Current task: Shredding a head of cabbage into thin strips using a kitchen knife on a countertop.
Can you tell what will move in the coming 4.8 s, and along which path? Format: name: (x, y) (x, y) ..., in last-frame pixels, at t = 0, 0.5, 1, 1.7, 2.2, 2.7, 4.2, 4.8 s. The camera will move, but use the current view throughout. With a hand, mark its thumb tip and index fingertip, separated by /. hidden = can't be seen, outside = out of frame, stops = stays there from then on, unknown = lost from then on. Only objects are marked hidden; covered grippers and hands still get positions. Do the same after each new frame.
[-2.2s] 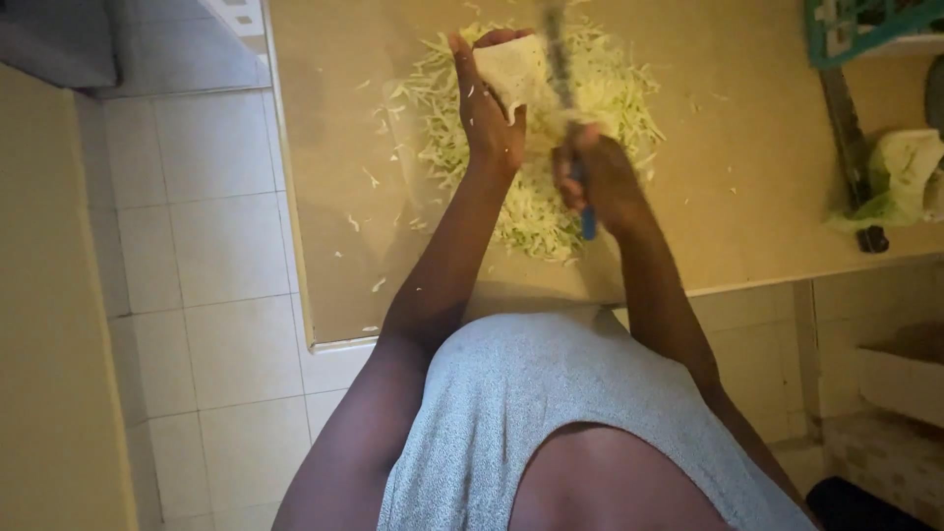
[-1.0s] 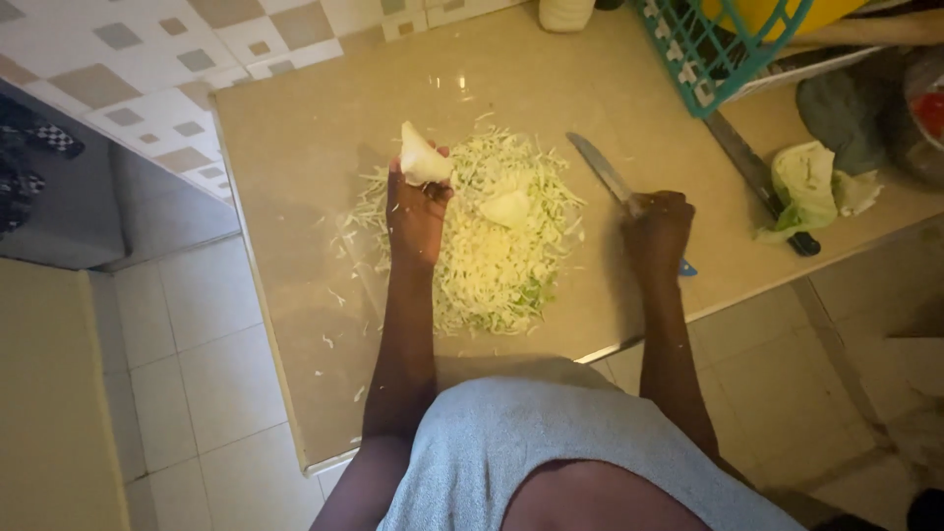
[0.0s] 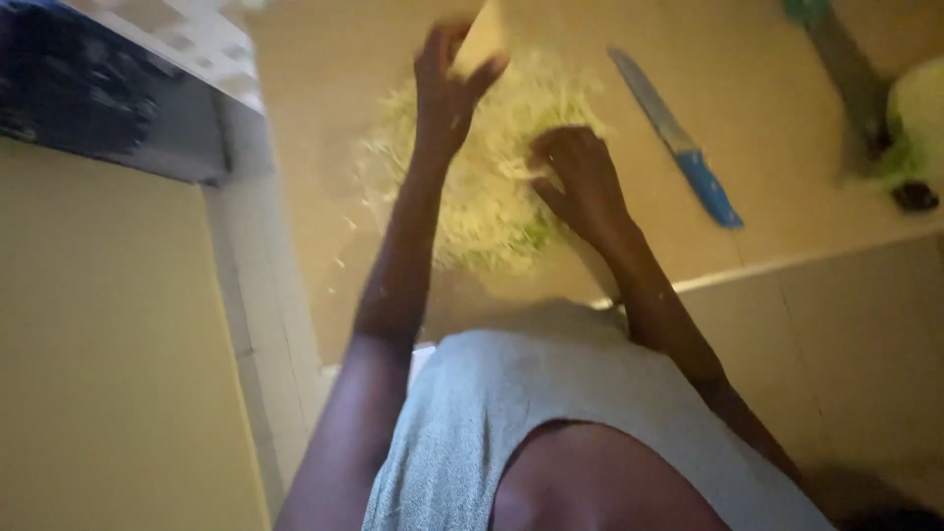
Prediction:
blue-handled kitchen knife: (674, 137) (674, 137) (674, 137) (674, 137) (674, 137) (674, 137) (497, 109) (463, 125)
white cabbage core chunk: (481, 38) (578, 46) (668, 54) stops
pale cabbage leaf piece: (528, 167) (584, 162) (544, 110) (465, 148) (490, 142) (458, 165) (420, 145) (405, 144)
right hand: (533, 186)/(536, 162) (598, 178)/(597, 168) (559, 119)/(559, 125) (494, 165)/(492, 126) (496, 165)/(517, 122) (458, 180)/(466, 146) (498, 136)/(507, 151) (414, 168)/(445, 144)

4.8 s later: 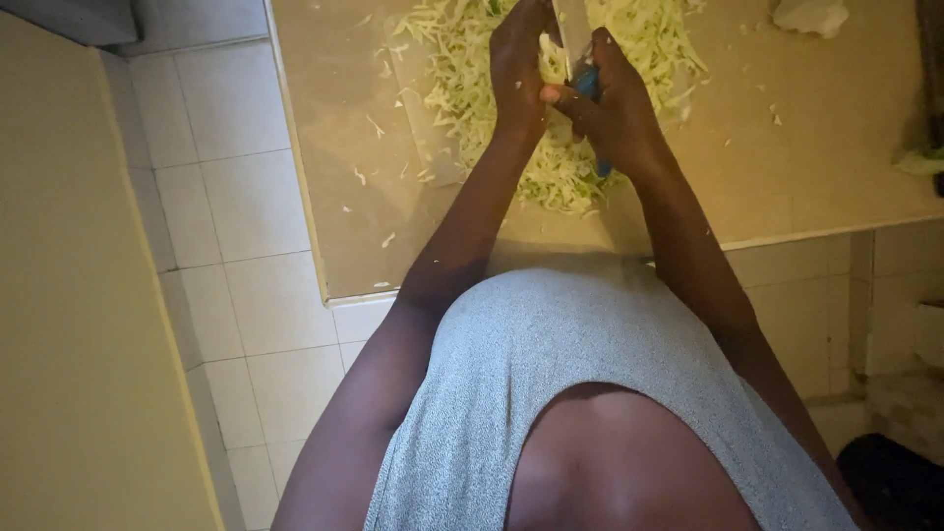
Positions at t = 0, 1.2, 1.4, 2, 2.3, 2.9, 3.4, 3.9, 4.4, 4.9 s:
blue-handled kitchen knife: (578, 52) (572, 61) (571, 60) (551, 31) (605, 46) (654, 28) (649, 33) (620, 16) (616, 34) (621, 21)
pale cabbage leaf piece: (552, 59) (545, 58) (541, 60) (539, 59) (573, 46) (610, 17) (624, 32) (603, 16) (587, 13) (598, 12)
left hand: (544, 103)/(566, 36) (511, 32)/(541, 50) (519, 13)/(536, 47) (509, 7)/(536, 38) (530, 14)/(569, 35) (596, 42)/(602, 3) (607, 49)/(614, 9) (609, 37)/(606, 4) (592, 21)/outside (587, 33)/outside
right hand: (539, 92)/(572, 70) (548, 71)/(550, 71) (536, 89)/(542, 49) (564, 69)/(568, 101) (566, 64)/(585, 53) (605, 49)/(635, 28) (599, 54)/(625, 26) (609, 30)/(634, 78) (617, 24)/(616, 108) (587, 34)/(612, 33)

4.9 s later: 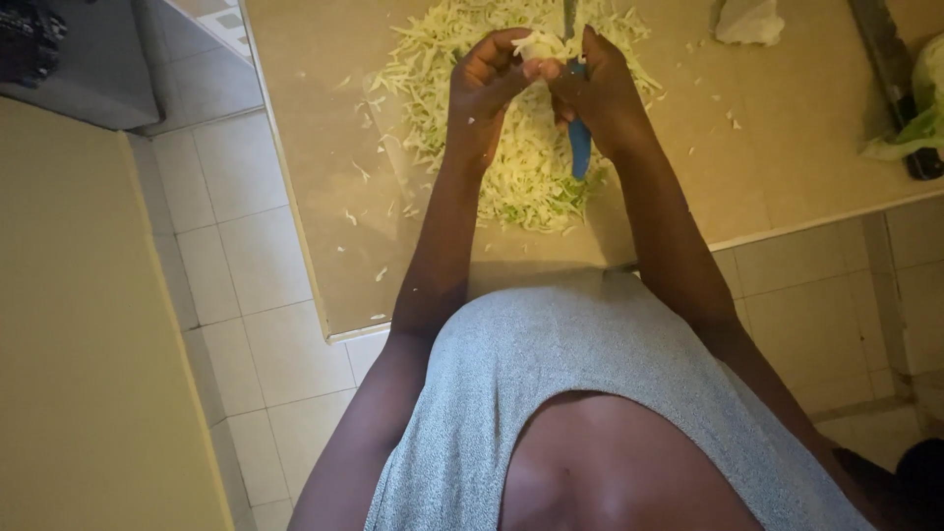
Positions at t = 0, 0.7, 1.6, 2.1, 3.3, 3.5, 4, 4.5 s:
blue-handled kitchen knife: (572, 52) (557, 37) (556, 42) (563, 44) (501, 94) (551, 75) (585, 31) (558, 46)
pale cabbage leaf piece: (543, 47) (538, 47) (541, 59) (529, 44) (529, 55) (515, 40) (553, 63) (540, 61)
left hand: (535, 66)/(529, 33) (547, 56)/(535, 39) (553, 54)/(548, 41) (528, 56)/(512, 39) (541, 87)/(524, 44) (531, 58)/(514, 40) (552, 76)/(541, 58) (555, 81)/(544, 63)
right hand: (536, 67)/(561, 63) (551, 43)/(572, 123) (565, 44)/(560, 115) (563, 50)/(554, 95) (529, 112)/(524, 135) (568, 78)/(544, 143) (554, 81)/(572, 81) (559, 71)/(568, 114)

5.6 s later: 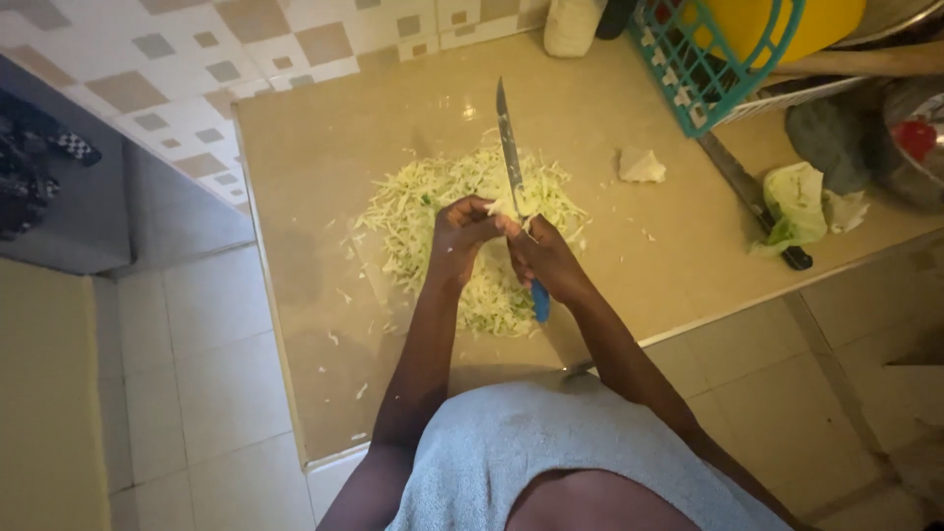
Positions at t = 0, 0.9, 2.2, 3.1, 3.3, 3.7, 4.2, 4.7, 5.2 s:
blue-handled kitchen knife: (519, 201) (527, 192) (498, 188) (560, 217) (511, 220) (518, 218) (516, 215) (522, 210) (516, 205)
right hand: (510, 224)/(519, 242) (509, 227)/(523, 230) (495, 207)/(519, 244) (528, 242)/(538, 249) (511, 219)/(521, 233) (492, 224)/(519, 230) stops

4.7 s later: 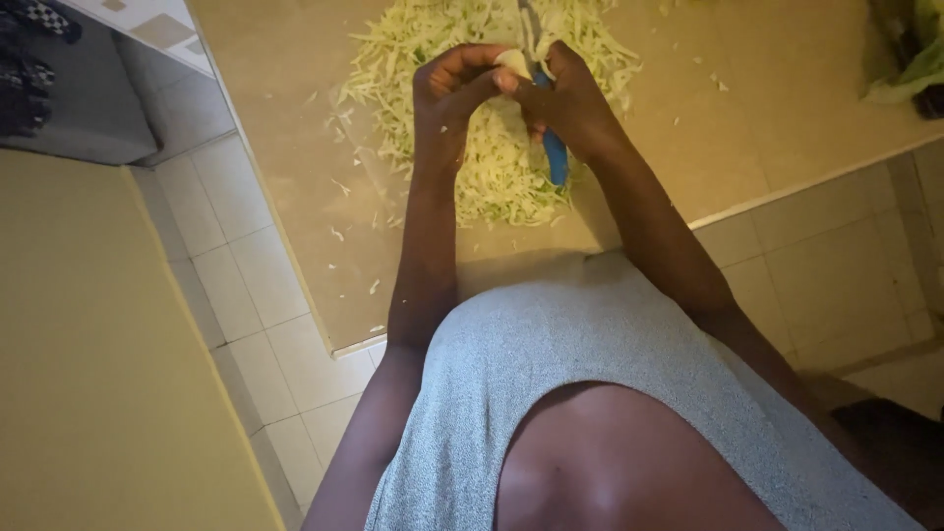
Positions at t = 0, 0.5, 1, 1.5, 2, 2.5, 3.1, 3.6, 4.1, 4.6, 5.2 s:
blue-handled kitchen knife: (534, 59) (525, 51) (513, 48) (517, 42) (519, 47) (473, 66) (542, 30) (522, 34) (538, 32) (534, 24) (547, 10)
pale cabbage leaf piece: (513, 62) (512, 63) (505, 53) (497, 52) (510, 55) (481, 52) (519, 57) (509, 56) (517, 62) stops
left hand: (507, 73)/(509, 53) (506, 72)/(508, 53) (501, 67)/(500, 49) (491, 63)/(485, 41) (503, 69)/(502, 56) (490, 61)/(481, 30) (513, 62)/(516, 59) (504, 59)/(505, 54) (511, 72)/(515, 62) stops
right hand: (496, 80)/(535, 82) (491, 77)/(531, 88) (495, 60)/(522, 122) (500, 49)/(519, 100) (500, 64)/(522, 121) (475, 85)/(506, 137) (519, 49)/(537, 74) (521, 40)/(515, 88) (529, 43)/(528, 75) (518, 63)/(528, 76) (536, 42)/(526, 57)

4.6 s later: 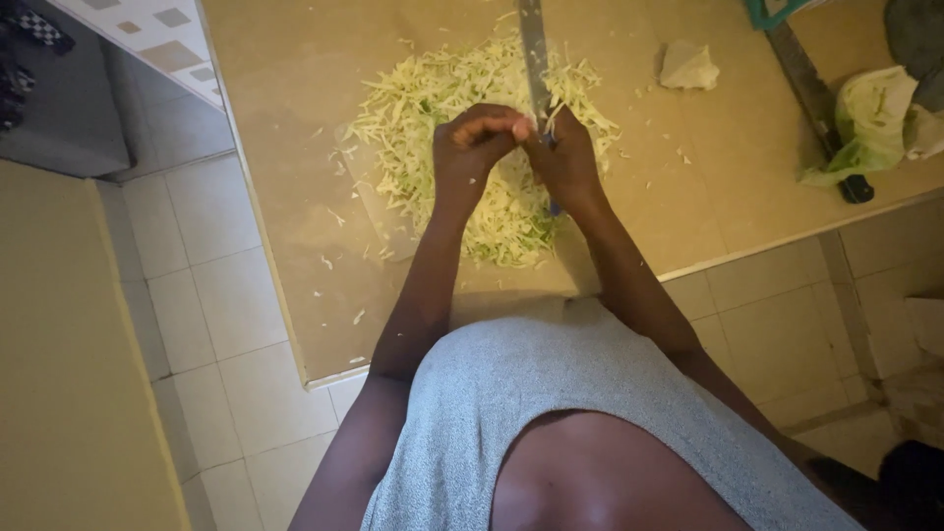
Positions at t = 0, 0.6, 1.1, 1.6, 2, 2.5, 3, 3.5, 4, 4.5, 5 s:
blue-handled kitchen knife: (538, 91) (551, 82) (517, 88) (550, 96) (522, 96) (545, 100) (540, 102) (529, 108) (533, 108) (531, 103) (525, 95)
right hand: (523, 123)/(529, 134) (540, 107)/(530, 118) (533, 109)/(523, 140) (525, 122)/(532, 125) (521, 118)/(533, 140) (523, 127)/(532, 135) (534, 119)/(525, 137) (525, 128)/(521, 147) (541, 112)/(528, 144) (530, 124)/(516, 138) (529, 110)/(519, 144)

